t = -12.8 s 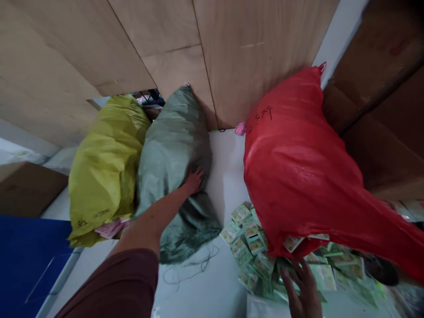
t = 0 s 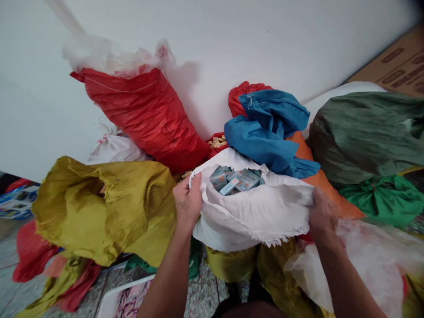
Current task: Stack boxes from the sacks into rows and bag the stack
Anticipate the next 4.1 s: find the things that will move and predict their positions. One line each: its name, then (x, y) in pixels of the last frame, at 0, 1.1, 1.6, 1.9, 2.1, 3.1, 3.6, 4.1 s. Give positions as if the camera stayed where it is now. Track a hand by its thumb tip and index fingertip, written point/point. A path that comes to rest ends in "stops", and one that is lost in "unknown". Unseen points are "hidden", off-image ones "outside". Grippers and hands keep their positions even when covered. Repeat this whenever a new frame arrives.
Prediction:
white woven sack of small blue boxes: (246, 205) (238, 208) (236, 206) (240, 208) (242, 206) (244, 203) (258, 191) (258, 191)
large yellow woven sack: (109, 210) (109, 210) (109, 210) (109, 210) (109, 210) (109, 210) (109, 210) (126, 224)
left hand: (199, 175)/(201, 185) (201, 176)/(204, 184) (195, 182)/(199, 189) (212, 176)/(215, 181) (227, 190)/(229, 186) (232, 205)/(228, 190) (146, 236)/(143, 227) (62, 228)/(64, 226)
right hand: (316, 189)/(311, 201) (231, 194)/(219, 186) (241, 211)/(232, 203) (226, 194)/(221, 182) (259, 162)/(261, 147) unknown

